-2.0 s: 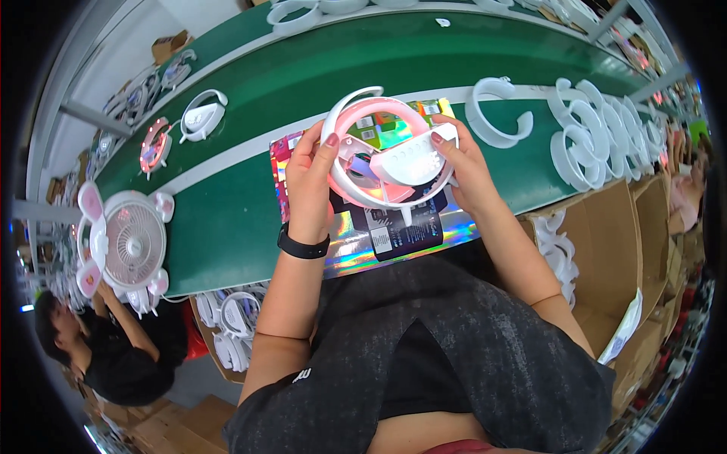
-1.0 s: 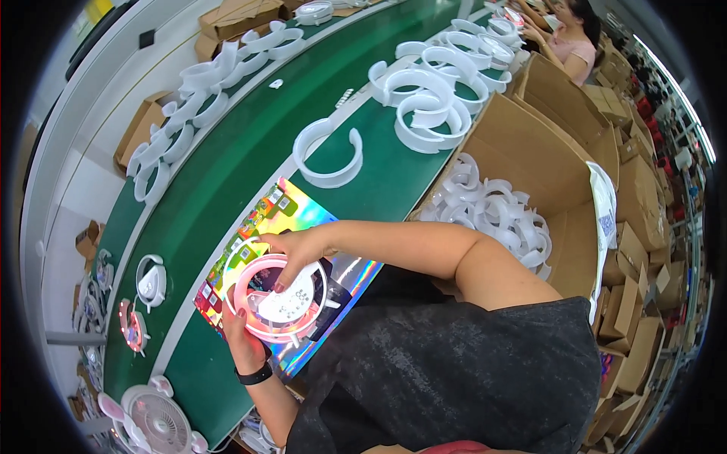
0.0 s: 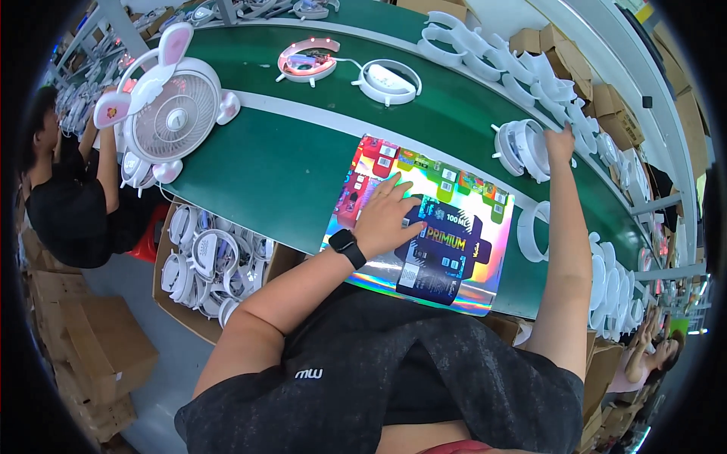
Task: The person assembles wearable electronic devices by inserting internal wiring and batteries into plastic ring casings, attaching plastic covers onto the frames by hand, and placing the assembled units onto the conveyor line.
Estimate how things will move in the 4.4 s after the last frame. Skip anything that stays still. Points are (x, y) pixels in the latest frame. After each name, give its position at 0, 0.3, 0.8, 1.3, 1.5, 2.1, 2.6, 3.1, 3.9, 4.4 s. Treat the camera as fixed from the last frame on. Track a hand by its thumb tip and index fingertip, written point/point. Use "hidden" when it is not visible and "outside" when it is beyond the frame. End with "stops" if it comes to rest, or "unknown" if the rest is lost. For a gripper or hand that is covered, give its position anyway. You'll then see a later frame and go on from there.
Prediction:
assembled white ring lamp with pink glow: (525, 149) (559, 184) stops
C-shaped casing with red LEDs and battery: (308, 61) (308, 61) (308, 61) (380, 78) (401, 118) (394, 220) (394, 217) (390, 219) stops
white ring cover with half-round panel: (390, 82) (390, 82) (423, 92) (454, 113) (473, 150) (475, 218) stops
left hand: (419, 225)/(416, 203) (422, 225)/(418, 204) (331, 108)/(326, 85) (362, 97)/(351, 87) (372, 157)/(362, 145) (385, 260)/(392, 235) (414, 245)/(408, 243) (412, 235)/(404, 233) (408, 240)/(412, 233) (406, 240)/(411, 236)
right hand: (540, 127)/(559, 119) (443, 109)/(454, 81) (410, 121)/(418, 107) (441, 138)/(451, 130) (464, 187)/(476, 177) (452, 269)/(449, 252) (422, 261)/(429, 247) (419, 249)/(422, 242) (419, 249)/(420, 245) (418, 256)/(419, 247)

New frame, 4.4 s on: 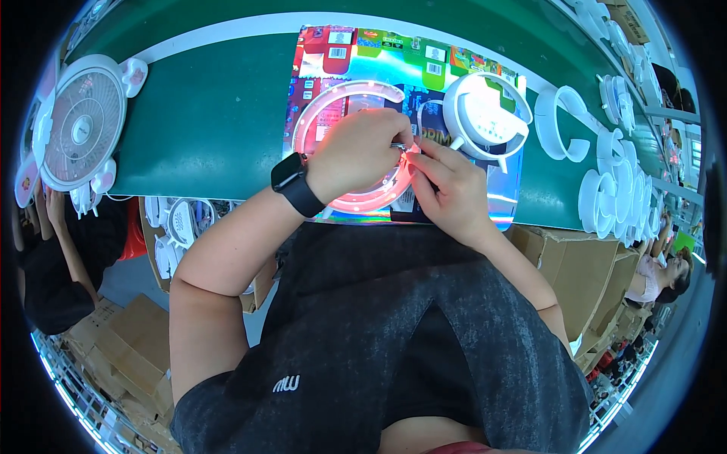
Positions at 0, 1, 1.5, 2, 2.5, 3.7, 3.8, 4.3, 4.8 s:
C-shaped casing with red LEDs and battery: (353, 146) (366, 148) (385, 141) (386, 145) (387, 148) (408, 191) (410, 190) (417, 186) (423, 187)
translucent C-shaped plastic band: (562, 124) (562, 124) (570, 118) (403, 129) (398, 132) (409, 200) (410, 199) (408, 196) (409, 190)
left hand: (395, 150)/(401, 142) (404, 144)/(414, 132) (443, 129)/(434, 108) (372, 188)/(338, 90) (384, 189)/(348, 98) (396, 128)/(389, 120) (397, 127)/(391, 116) (396, 134)/(399, 116) (395, 158)/(388, 143)
right hand: (415, 170)/(414, 158) (505, 149)/(514, 126) (567, 144)/(567, 134) (443, 189)/(417, 169) (418, 201)/(389, 175) (453, 167)/(449, 152) (453, 167)/(451, 152) (444, 167)/(444, 147) (459, 143)/(443, 159)

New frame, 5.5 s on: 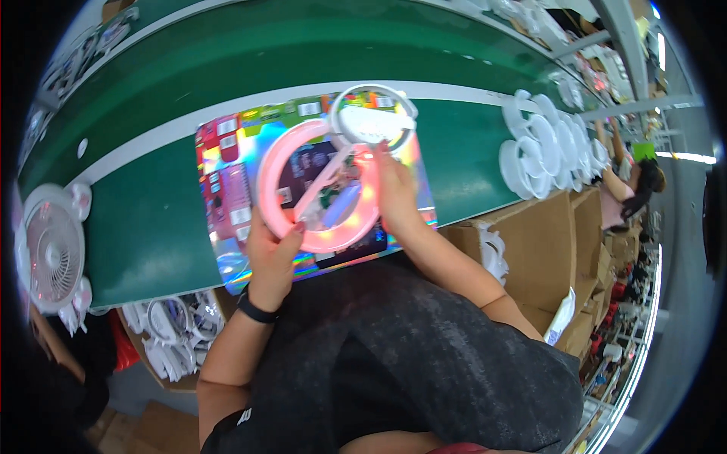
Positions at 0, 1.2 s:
C-shaped casing with red LEDs and battery: (320, 187) (287, 180)
translucent C-shaped plastic band: (318, 186) (285, 177)
left hand: (301, 225)/(280, 196) (252, 181)/(255, 163)
right hand: (381, 145)/(360, 171) (358, 170)/(378, 119)

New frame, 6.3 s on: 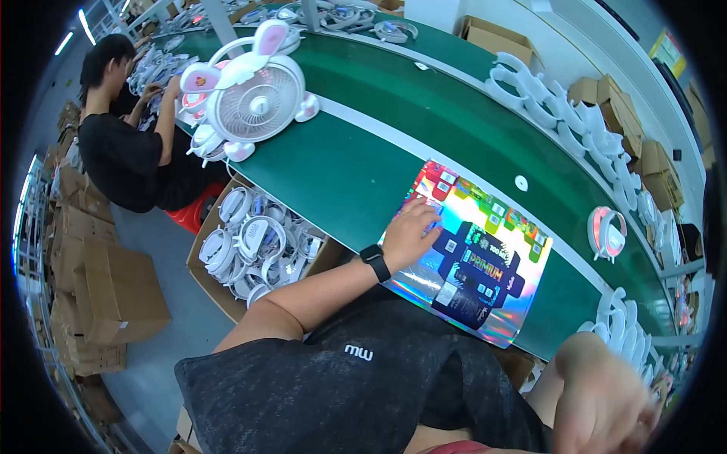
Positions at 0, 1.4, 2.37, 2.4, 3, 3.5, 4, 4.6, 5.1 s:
left hand: (439, 228)/(438, 219) (422, 211)/(422, 207) stops
right hand: (578, 437)/(629, 418) (496, 218)/(496, 223) (496, 215)/(497, 221) (496, 215)/(497, 220) (499, 217)/(501, 225) (497, 217)/(499, 224) (500, 223)/(500, 225) (605, 331)/(611, 330) (600, 343)/(604, 338)

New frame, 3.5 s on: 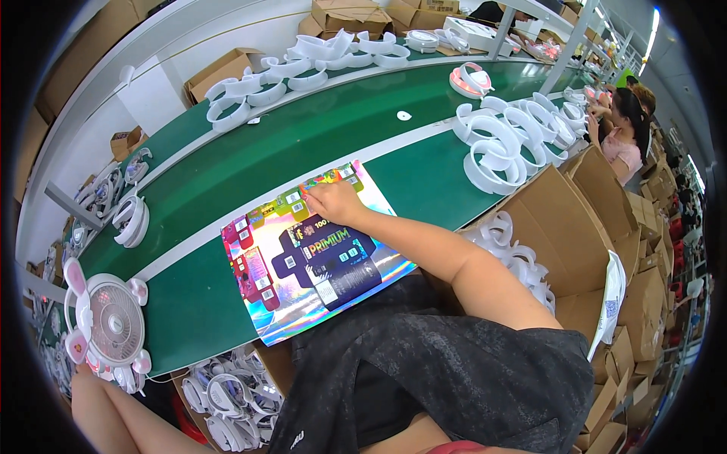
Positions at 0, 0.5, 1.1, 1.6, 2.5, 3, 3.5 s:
translucent C-shaped plastic band: (494, 166) (494, 166) (492, 165) (498, 168) (411, 172) stops
unlit white ring lamp casing: (132, 221) (132, 221) (132, 221) (132, 221) (132, 221) (170, 186) (171, 207)
left hand: (89, 269)/(67, 225) (96, 245)/(78, 192) (133, 187)/(124, 135) (111, 215)/(102, 174) (181, 209)/(167, 196) (203, 199)/(192, 183) (238, 204)/(226, 195)
right hand: (306, 199)/(316, 200) (311, 200)/(317, 200) (492, 146)/(496, 138) (504, 154)/(503, 148) (420, 196)/(416, 176) stops

